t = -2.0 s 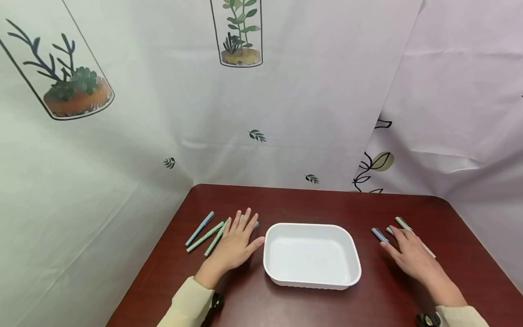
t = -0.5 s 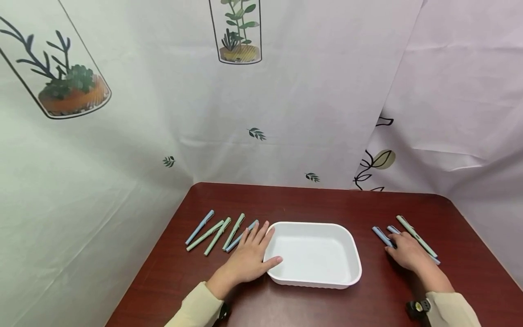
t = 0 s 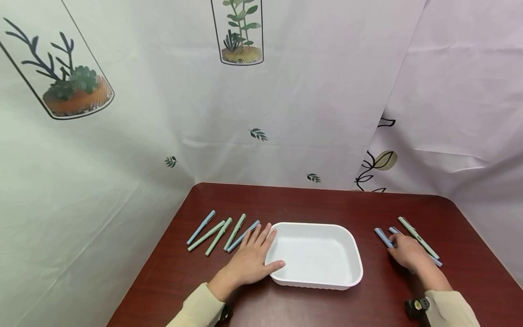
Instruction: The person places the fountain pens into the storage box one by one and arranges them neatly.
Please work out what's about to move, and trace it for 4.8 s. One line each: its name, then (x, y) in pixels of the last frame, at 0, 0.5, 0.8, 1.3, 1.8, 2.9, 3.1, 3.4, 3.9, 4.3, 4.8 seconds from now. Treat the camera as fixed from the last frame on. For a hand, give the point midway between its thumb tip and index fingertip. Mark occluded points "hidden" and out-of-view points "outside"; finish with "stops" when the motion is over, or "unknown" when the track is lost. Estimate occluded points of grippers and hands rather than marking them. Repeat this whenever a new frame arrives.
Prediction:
light blue fountain pen: (391, 246) (392, 245) (391, 246) (384, 244) (374, 244) (343, 242) (335, 243) (327, 244) (313, 248) (304, 252) (294, 253)
right hand: (392, 248) (392, 245) (387, 243) (380, 242) (369, 241) (337, 240) (330, 241) (321, 241) (307, 246) (298, 250) (289, 255)

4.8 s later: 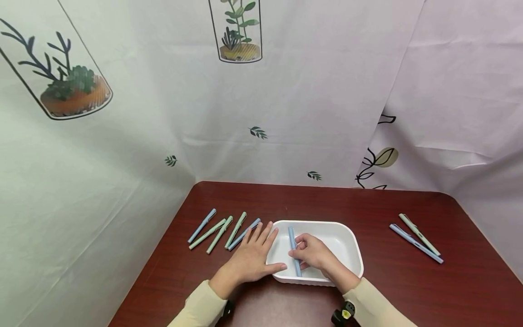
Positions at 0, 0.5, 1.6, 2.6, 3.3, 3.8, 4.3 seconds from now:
light blue fountain pen: (294, 252) (289, 252) stops
right hand: (290, 253) (283, 255) (281, 257) (304, 244) (337, 236) (359, 235) (379, 234)

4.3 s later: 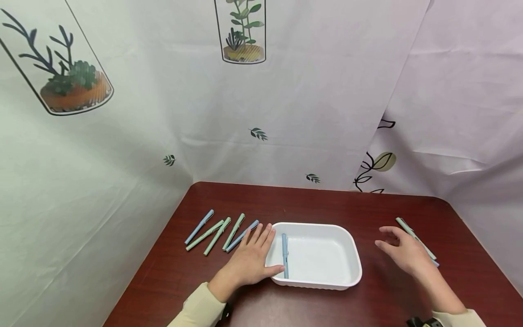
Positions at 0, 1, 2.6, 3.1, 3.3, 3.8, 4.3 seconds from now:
light blue fountain pen: (413, 247) (413, 247) hidden hidden (406, 243) (402, 241) (394, 241)
right hand: (378, 237) (402, 242) unknown

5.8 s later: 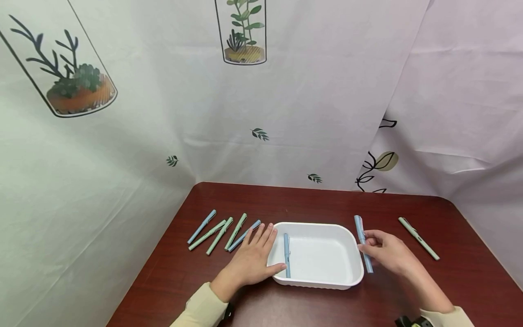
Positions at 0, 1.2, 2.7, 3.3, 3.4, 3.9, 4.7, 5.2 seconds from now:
light blue fountain pen: (364, 243) (337, 245) (314, 252) (306, 254) (305, 254) (300, 255) (296, 256) (295, 255)
right hand: (360, 244) (334, 246) (310, 255) (302, 258) (301, 258) (296, 261) stops

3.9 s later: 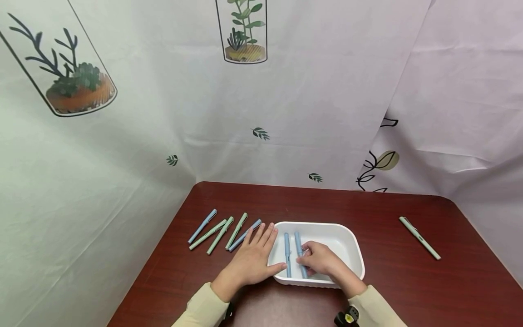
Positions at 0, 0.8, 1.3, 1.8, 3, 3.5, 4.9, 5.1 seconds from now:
right hand: (297, 260) (295, 263) (296, 260) (308, 248) (353, 232) (365, 232) (401, 230) (405, 230)

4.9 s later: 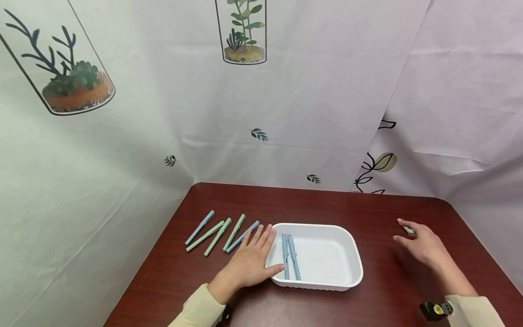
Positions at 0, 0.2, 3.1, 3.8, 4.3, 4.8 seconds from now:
pale green fountain pen: (417, 239) (417, 239) hidden (393, 236) (380, 238) (369, 242)

